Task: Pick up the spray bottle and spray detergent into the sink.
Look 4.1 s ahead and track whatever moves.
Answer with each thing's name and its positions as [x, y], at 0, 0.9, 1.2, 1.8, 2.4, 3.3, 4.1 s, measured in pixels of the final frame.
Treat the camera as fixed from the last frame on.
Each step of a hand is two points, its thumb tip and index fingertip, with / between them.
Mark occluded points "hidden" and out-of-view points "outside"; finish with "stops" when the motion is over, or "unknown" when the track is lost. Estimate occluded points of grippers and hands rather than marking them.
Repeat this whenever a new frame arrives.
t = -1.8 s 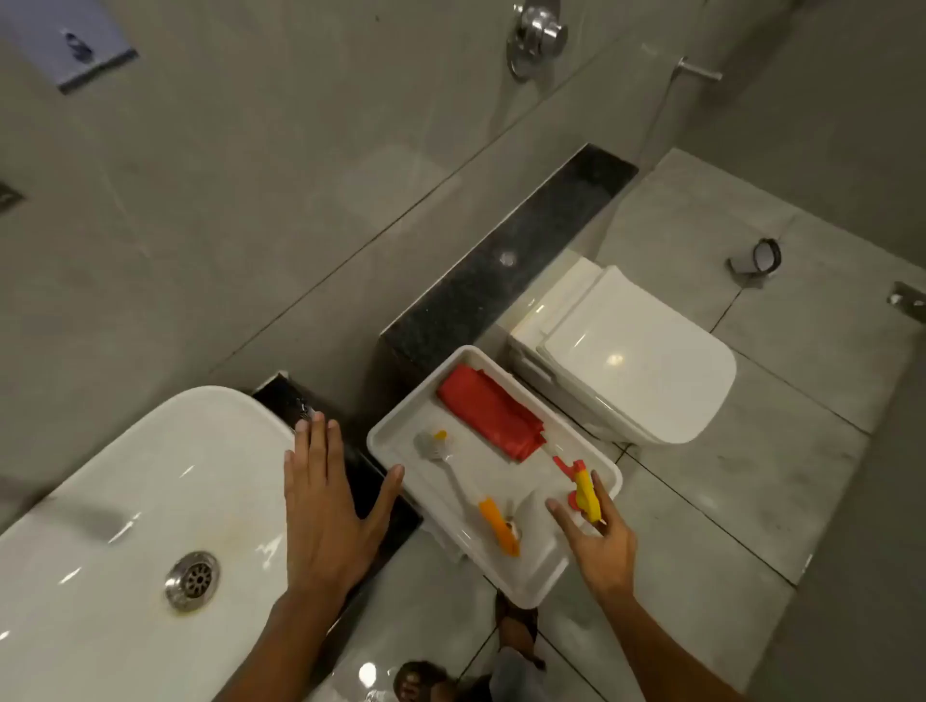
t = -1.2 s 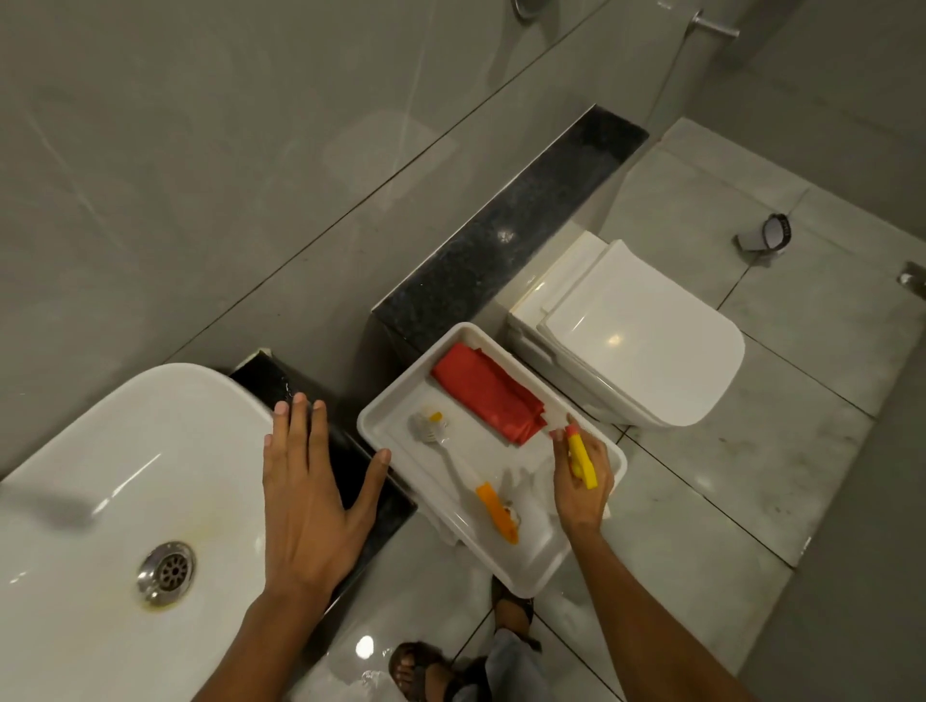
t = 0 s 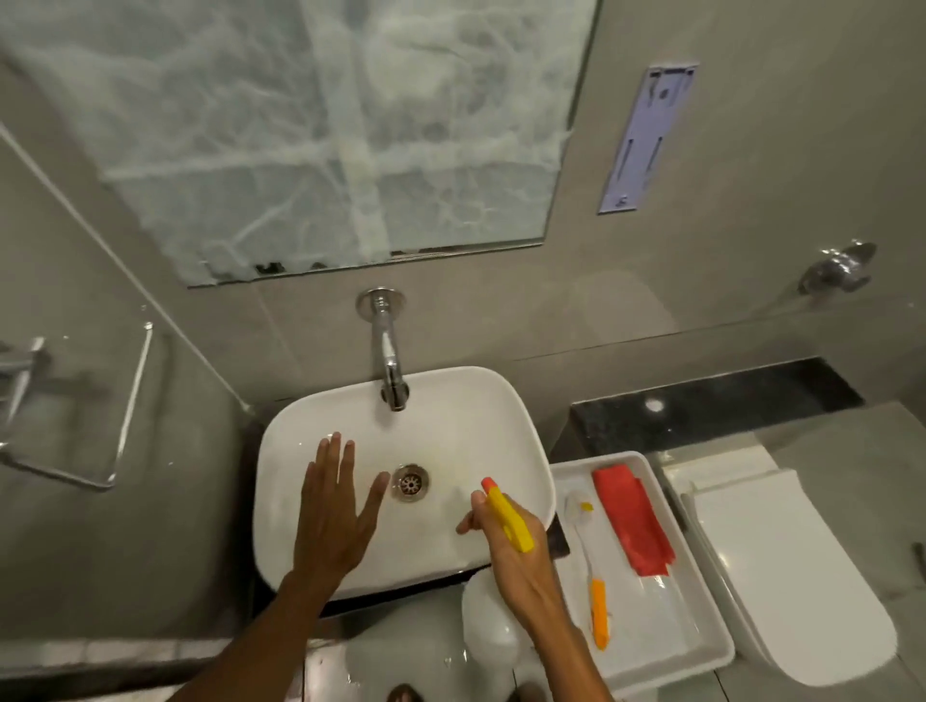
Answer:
spray bottle with yellow and red nozzle: [493, 593] [415, 671] [460, 700] [415, 701] [437, 603] outside [498, 635]
left hand: [381, 479]/[350, 443] [310, 512]/[268, 479] [306, 513]/[267, 478] [305, 514]/[264, 481] [303, 513]/[264, 479] [301, 513]/[263, 483] [340, 514]/[304, 473]
right hand: [482, 492]/[465, 533] [443, 546]/[417, 571] [492, 558]/[461, 582] [409, 566]/[391, 599] [458, 484]/[436, 524] [379, 555]/[373, 564] [529, 511]/[501, 551]

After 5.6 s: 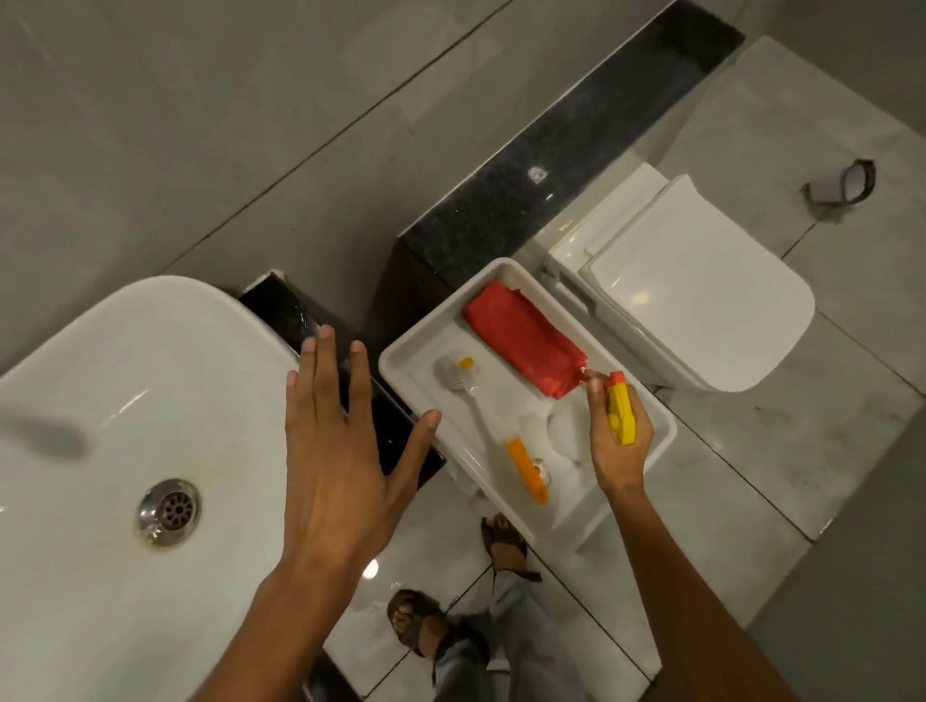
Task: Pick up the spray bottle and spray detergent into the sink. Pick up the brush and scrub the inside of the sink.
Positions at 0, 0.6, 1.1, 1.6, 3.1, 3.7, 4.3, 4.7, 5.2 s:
white scrub brush with orange handle: [495, 430] [494, 431] [486, 424] [425, 402] [71, 541] outside [51, 625] [229, 432] [174, 449]
left hand: [429, 416]/[356, 344] [429, 417]/[356, 346] [417, 412]/[353, 344] [190, 547]/[158, 472] outside outside outside outside outside
right hand: [597, 382]/[590, 389] [508, 468]/[525, 465] [499, 452]/[510, 460] [406, 459]/[421, 485] [16, 620]/[65, 587] outside outside/[43, 662] [202, 487]/[206, 436] [165, 523]/[154, 476]

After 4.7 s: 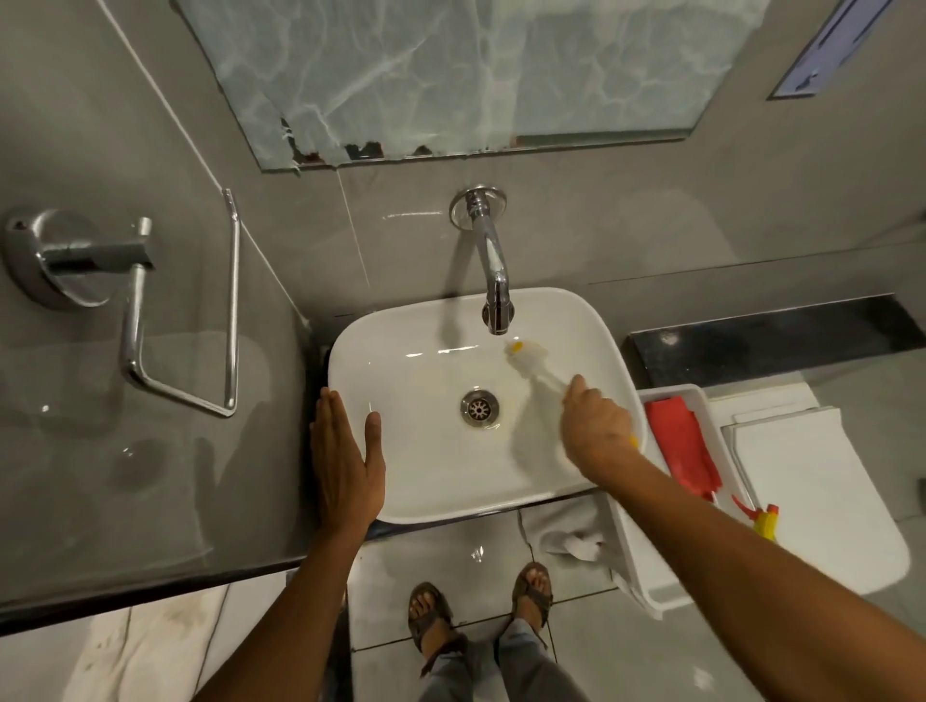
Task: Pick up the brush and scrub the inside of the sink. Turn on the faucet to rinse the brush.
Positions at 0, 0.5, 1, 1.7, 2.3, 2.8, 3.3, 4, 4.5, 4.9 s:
white scrub brush with orange handle: [563, 388] [522, 379] [573, 452] [459, 394] [534, 454] [537, 430] [535, 419] [530, 437] [529, 438] [526, 444]
chrome faucet tap handle: [498, 314] [498, 314] [498, 314] [498, 314] [498, 314] [498, 314] [498, 303] [494, 294] [494, 300] [491, 303]
left hand: [373, 417]/[328, 393] [373, 418]/[332, 395] [372, 419]/[331, 395] [369, 420]/[323, 393] [373, 419]/[323, 392] [446, 364]/[414, 345] [536, 299]/[497, 329] [525, 304]/[497, 312] [516, 316]/[501, 315] [506, 323]/[497, 314]
right hand: [580, 406]/[584, 384] [538, 411]/[537, 387] [580, 481]/[584, 480] [470, 412]/[486, 393] [536, 465]/[546, 474] [537, 439]/[554, 456] [541, 430]/[553, 441] [528, 454]/[539, 458] [534, 452]/[548, 457] [531, 453]/[540, 466]

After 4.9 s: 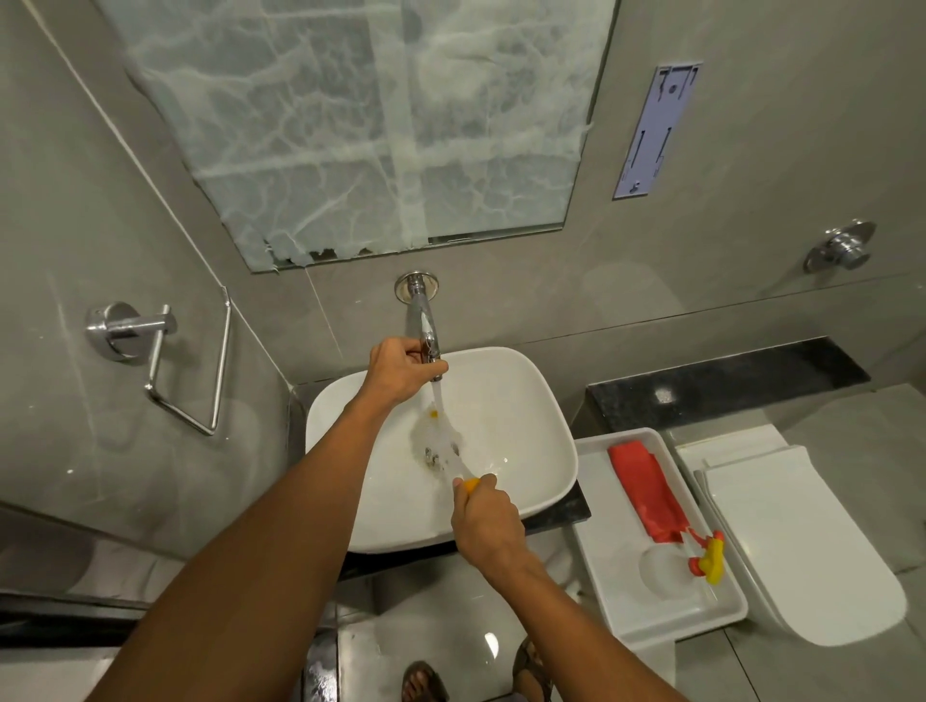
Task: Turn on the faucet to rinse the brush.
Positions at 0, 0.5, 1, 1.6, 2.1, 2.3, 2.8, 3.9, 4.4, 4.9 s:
white scrub brush with orange handle: [462, 470] [463, 471] [471, 481] [473, 467] [478, 473] [477, 472] [476, 470] [475, 473] [488, 473] [508, 456]
left hand: [440, 372]/[433, 365] [438, 371]/[436, 364] [438, 374]/[438, 363] [445, 373]/[435, 366] [446, 370]/[437, 365] [446, 369]/[434, 366] [446, 366]/[435, 360] [452, 364]/[420, 368] [448, 365]/[420, 377] [427, 383]/[429, 426]
right hand: [463, 476]/[477, 491] [475, 472]/[461, 511] [476, 484]/[476, 510] [470, 470]/[486, 492] [484, 479]/[485, 502] [482, 478]/[483, 505] [476, 472]/[489, 495] [474, 475]/[488, 499] [484, 476]/[499, 499] [507, 462]/[517, 485]

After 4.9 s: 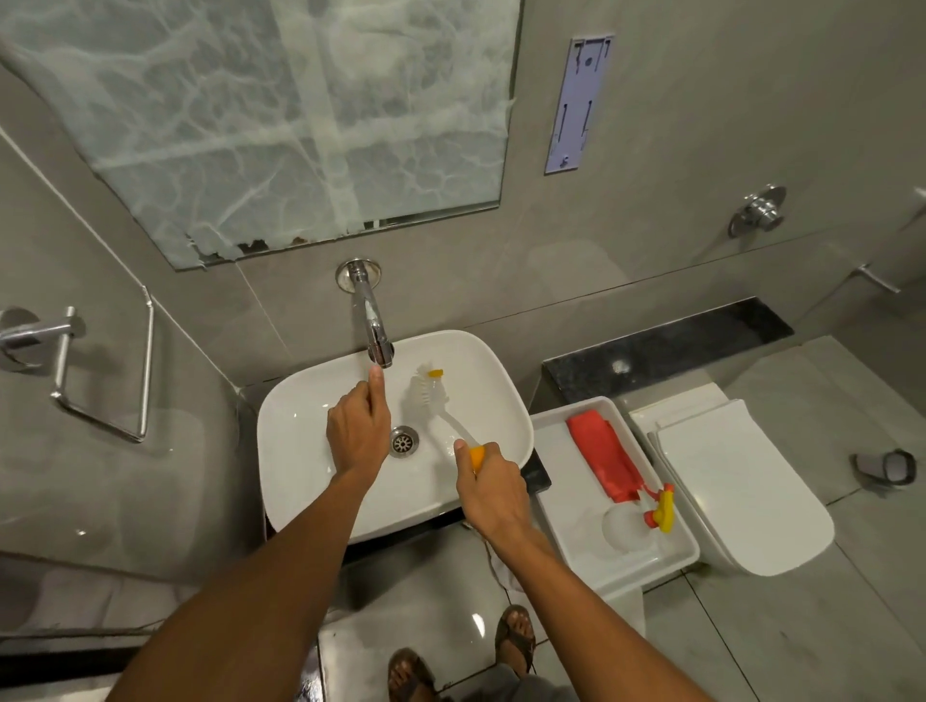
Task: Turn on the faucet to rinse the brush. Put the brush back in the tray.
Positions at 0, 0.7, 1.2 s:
white scrub brush with orange handle: [463, 434] [601, 429] [572, 477]
left hand: [374, 370]/[381, 412] [555, 395]/[520, 365] [559, 408]/[523, 377]
right hand: [462, 439]/[474, 462] [602, 440]/[603, 456] [578, 485]/[580, 501]

